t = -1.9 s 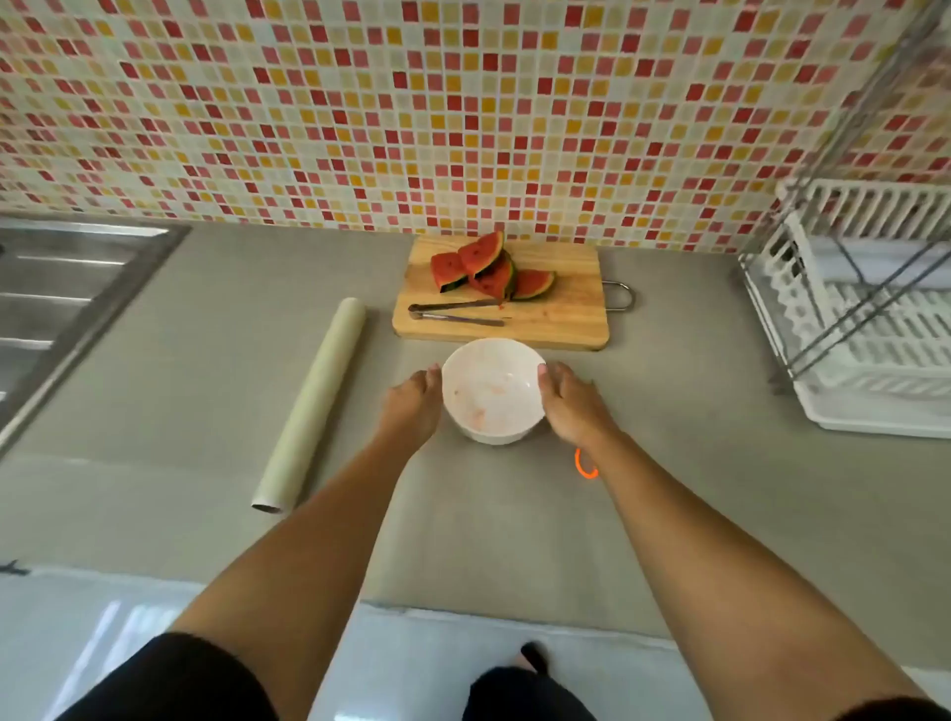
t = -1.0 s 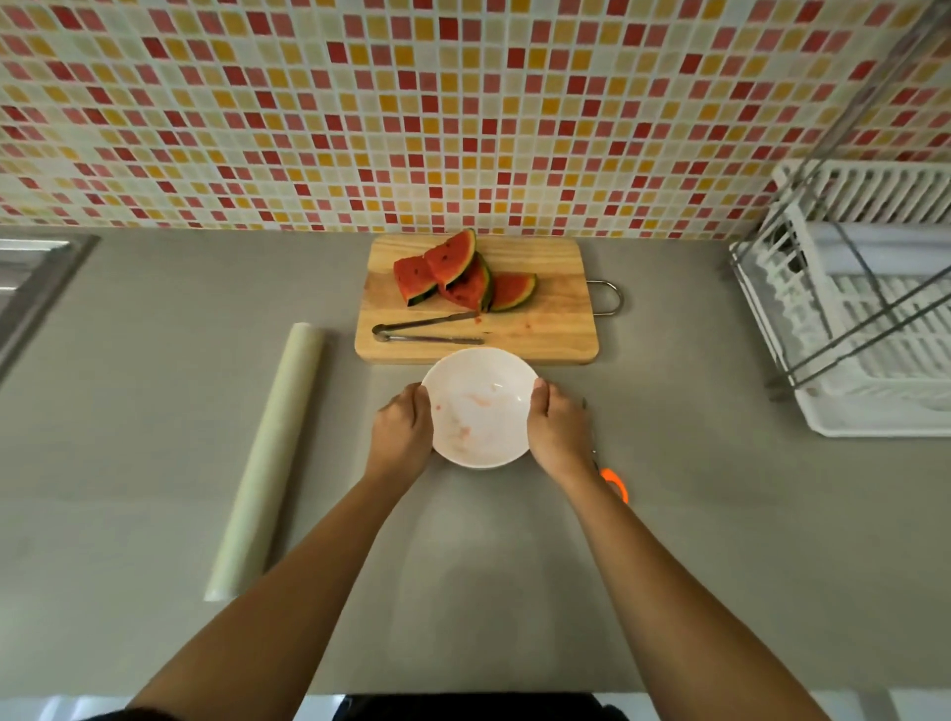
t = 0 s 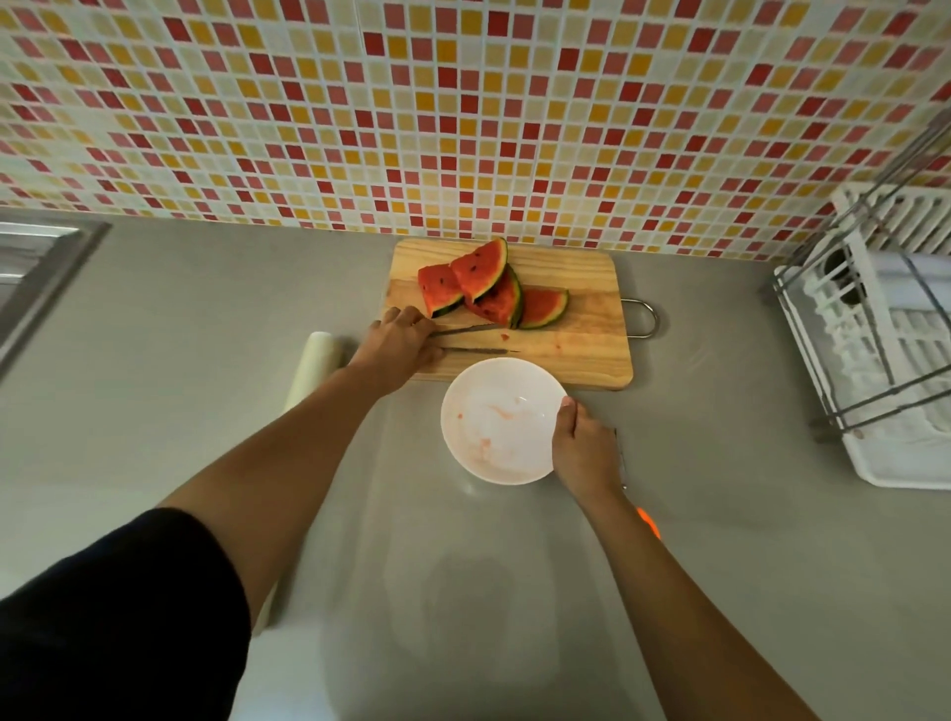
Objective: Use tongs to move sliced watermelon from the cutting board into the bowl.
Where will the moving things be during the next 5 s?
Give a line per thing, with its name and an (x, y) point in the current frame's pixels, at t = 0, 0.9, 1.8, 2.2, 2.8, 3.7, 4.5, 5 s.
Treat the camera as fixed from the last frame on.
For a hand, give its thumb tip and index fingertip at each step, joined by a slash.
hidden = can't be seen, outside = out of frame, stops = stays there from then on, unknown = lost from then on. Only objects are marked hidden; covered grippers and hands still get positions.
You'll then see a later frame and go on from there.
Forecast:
metal tongs: (455, 340) (429, 306) (429, 295) (408, 369) (439, 422) (400, 313) (399, 308) (438, 417)
watermelon slice: (480, 269) (480, 269) (480, 257) (491, 346) (504, 436) (501, 444) stops
watermelon slice: (438, 288) (438, 288) (438, 288) (438, 288) (438, 288) (438, 288) (451, 265) (512, 419)
left hand: (436, 344)/(427, 325) (420, 308)/(419, 336) (416, 305)/(424, 317) (381, 377)/(387, 396) (431, 404)/(405, 403) (384, 326)/(395, 337) (377, 318)/(389, 329) (418, 403)/(415, 419)

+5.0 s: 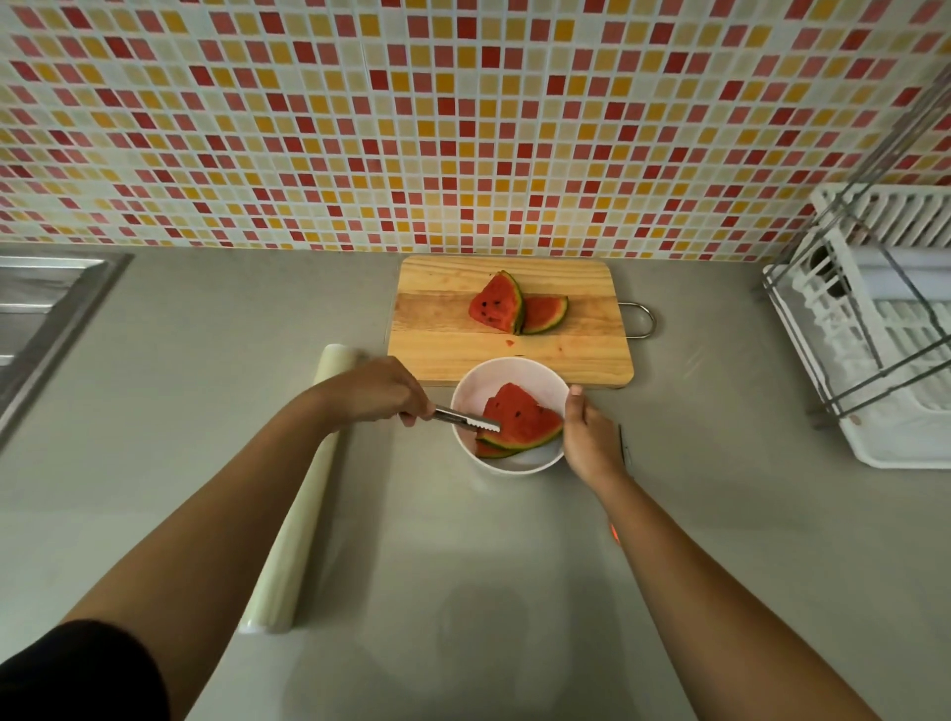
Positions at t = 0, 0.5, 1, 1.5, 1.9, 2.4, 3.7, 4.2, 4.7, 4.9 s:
metal tongs: (450, 415) (484, 422) (498, 411) (473, 337) (449, 344) (446, 347) (442, 347) (436, 315) (471, 336) (473, 331)
watermelon slice: (520, 418) (519, 418) (509, 401) (506, 418) stops
watermelon slice: (496, 303) (496, 303) (496, 303) (496, 303) (485, 302) (481, 302) (502, 410) stops
left hand: (431, 405)/(428, 419) (484, 414)/(481, 413) (484, 403)/(484, 397) (460, 343)/(465, 359) (433, 347)/(437, 362) (437, 352)/(442, 362) (425, 339)/(415, 369) (426, 315)/(424, 333) (454, 350)/(454, 325) (458, 345)/(456, 327)

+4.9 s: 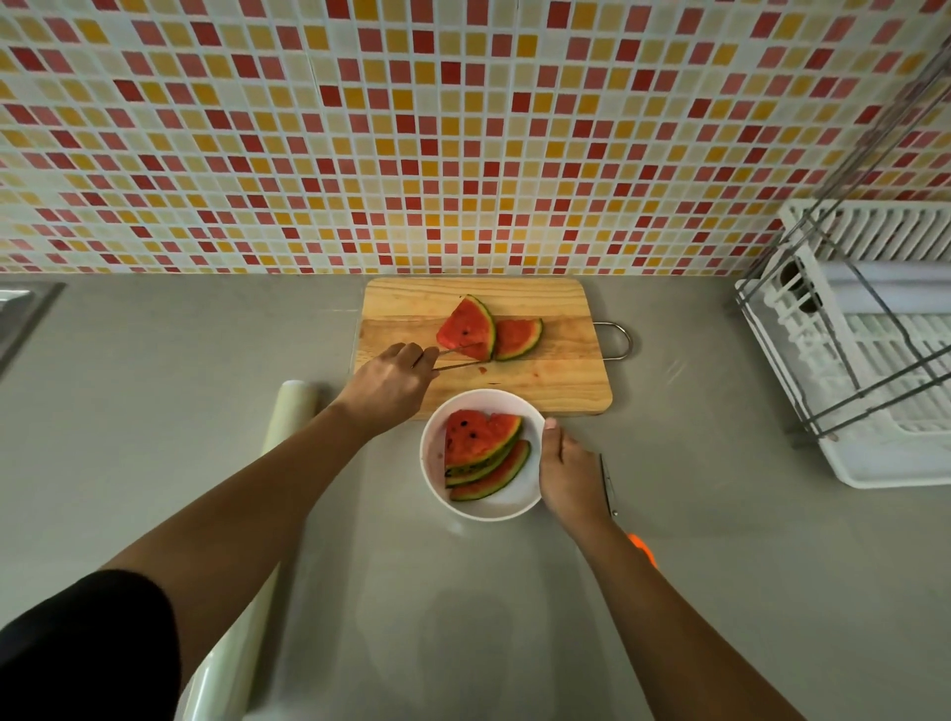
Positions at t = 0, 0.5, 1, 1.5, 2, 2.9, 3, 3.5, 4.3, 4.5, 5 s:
metal tongs: (443, 361) (447, 352) (451, 357) (450, 348) (390, 335) (409, 433) (408, 434) (399, 452) (476, 352) (476, 331) (414, 468)
watermelon slice: (468, 329) (468, 329) (473, 328) (478, 327) (440, 314) (483, 429) (484, 427) (478, 434) stops
small watermelon slice: (517, 337) (517, 337) (517, 337) (517, 337) (517, 337) (517, 337) (517, 337) (517, 337) (521, 335) (520, 321) (495, 423)
left hand: (427, 377)/(425, 357) (436, 360)/(434, 341) (431, 375)/(435, 347) (428, 352)/(428, 333) (376, 347)/(377, 341) (386, 438)/(389, 414) (391, 438)/(395, 415) (369, 460)/(377, 431) (454, 369)/(455, 353) (450, 342)/(450, 337) (385, 480)/(389, 508)

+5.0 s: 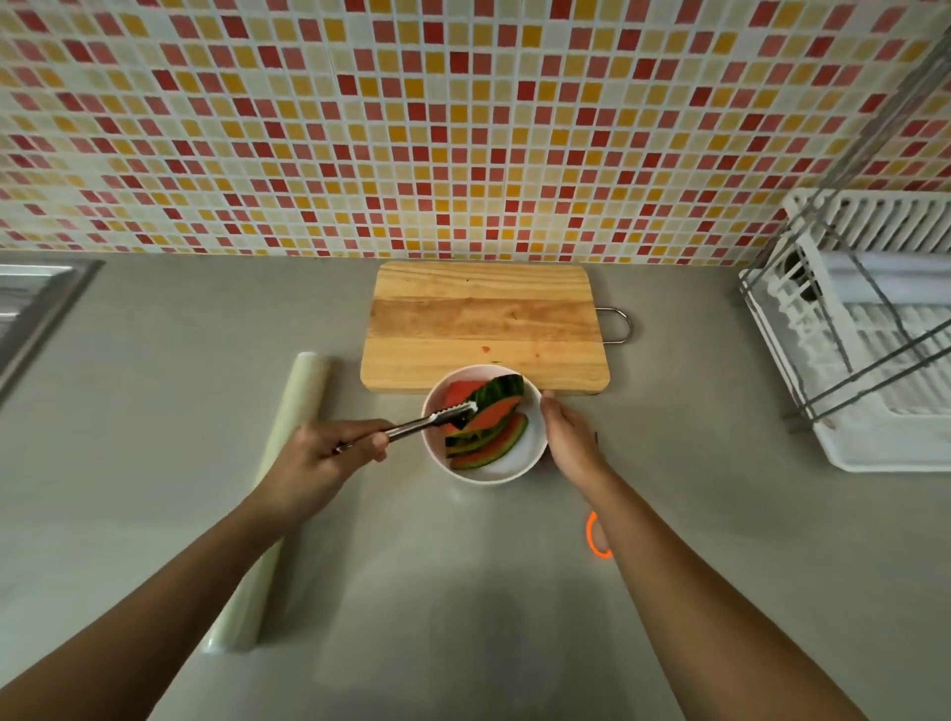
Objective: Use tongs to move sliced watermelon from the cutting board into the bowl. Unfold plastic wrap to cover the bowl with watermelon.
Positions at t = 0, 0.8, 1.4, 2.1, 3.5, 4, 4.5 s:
white bowl: (484, 424) (483, 426) (482, 424) (480, 422) (473, 497) stops
metal tongs: (413, 427) (430, 465) (412, 315) (403, 309) stops
small watermelon slice: (495, 398) (501, 445) (507, 495) stops
roll of plastic wrap: (275, 494) (275, 494) (275, 494) (275, 494) (279, 499) (362, 411) (447, 412)
left hand: (386, 438)/(389, 461) (415, 456)/(392, 487) (409, 323)/(399, 332) (422, 351)/(429, 382) (299, 442)/(299, 459) (353, 348)/(385, 342) (447, 343)/(469, 315)
right hand: (546, 392)/(521, 411) (548, 391)/(527, 413) (549, 392)/(529, 422) (549, 392)/(532, 432) (548, 451)/(530, 474) (513, 336)/(499, 336) (522, 226)/(519, 226)

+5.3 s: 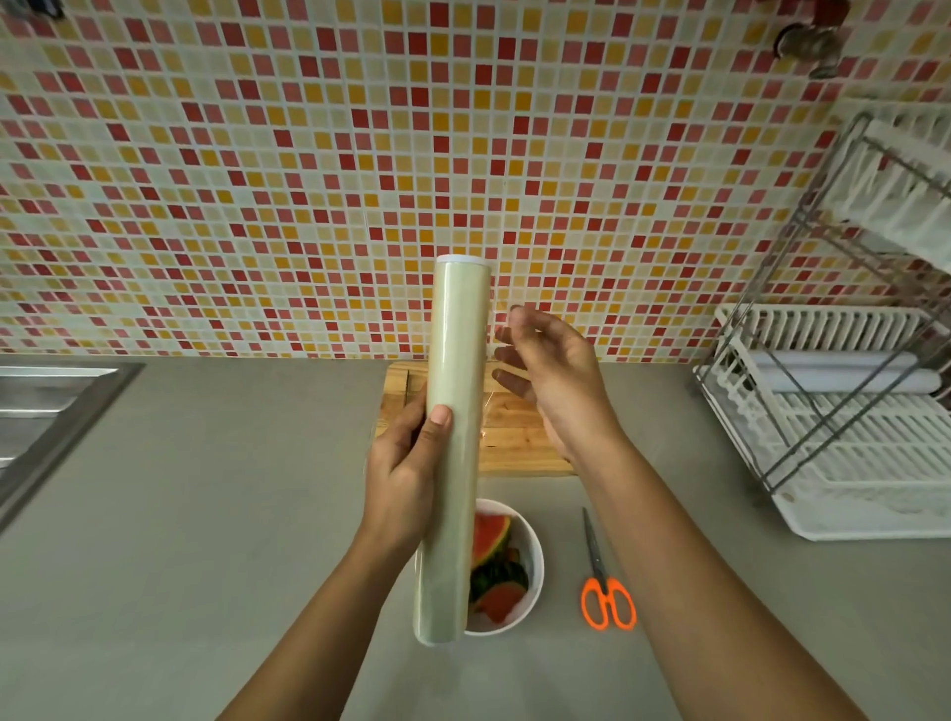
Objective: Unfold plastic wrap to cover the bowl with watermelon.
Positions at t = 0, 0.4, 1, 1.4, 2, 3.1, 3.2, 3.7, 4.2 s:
roll of plastic wrap: (453, 449) (440, 441) (444, 396) (445, 382) (458, 393) (501, 527) (505, 529) (534, 555) (525, 557)
left hand: (445, 407)/(464, 387) (432, 399)/(453, 377) (434, 360)/(457, 349) (432, 346)/(456, 342) (443, 345)/(474, 352) (506, 456)/(485, 475) (507, 460)/(493, 483) (530, 481)/(515, 496) (526, 484)/(512, 497)
right hand: (509, 319)/(504, 316) (477, 386)/(479, 387) (480, 434)/(482, 439) (476, 484)/(480, 480) (504, 543)/(508, 549) (554, 460)/(547, 487) (562, 461)/(555, 491) (566, 404)/(545, 422) (586, 412)/(548, 429)

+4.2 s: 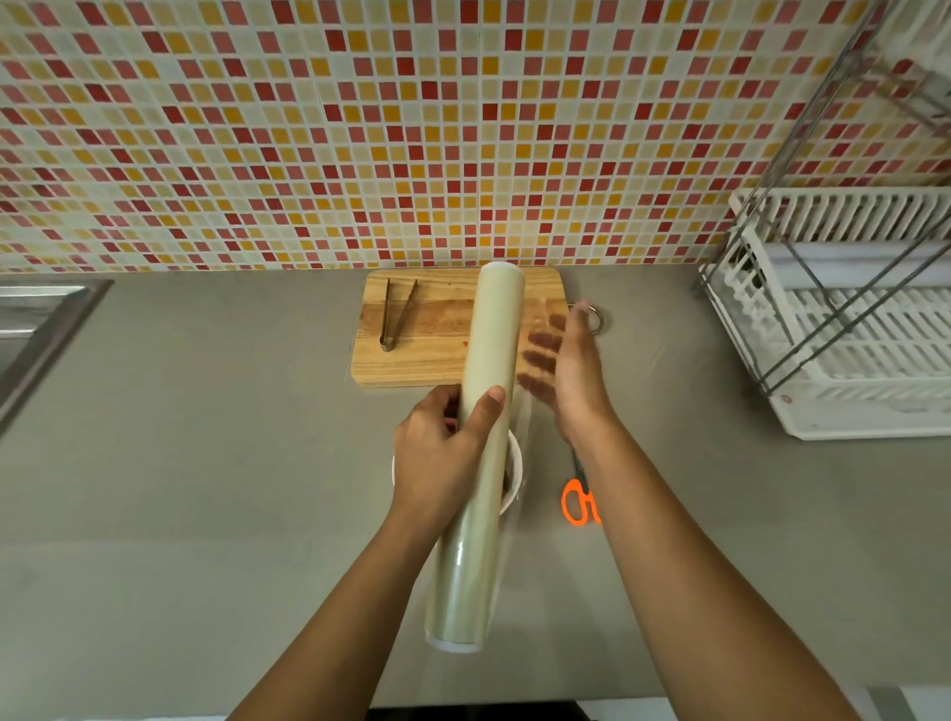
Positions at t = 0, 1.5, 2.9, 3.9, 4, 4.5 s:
roll of plastic wrap: (480, 455) (454, 449) (472, 399) (485, 414) (483, 418) (489, 439)
left hand: (493, 384)/(481, 399) (447, 381)/(461, 406) (483, 348)/(472, 374) (501, 366)/(489, 393) (498, 376)/(481, 404) (510, 403)/(466, 398)
right hand: (567, 309)/(527, 330) (528, 393)/(529, 377) (519, 390)/(503, 433) (560, 415)/(546, 443) (556, 422)/(543, 449) (557, 406)/(533, 406)

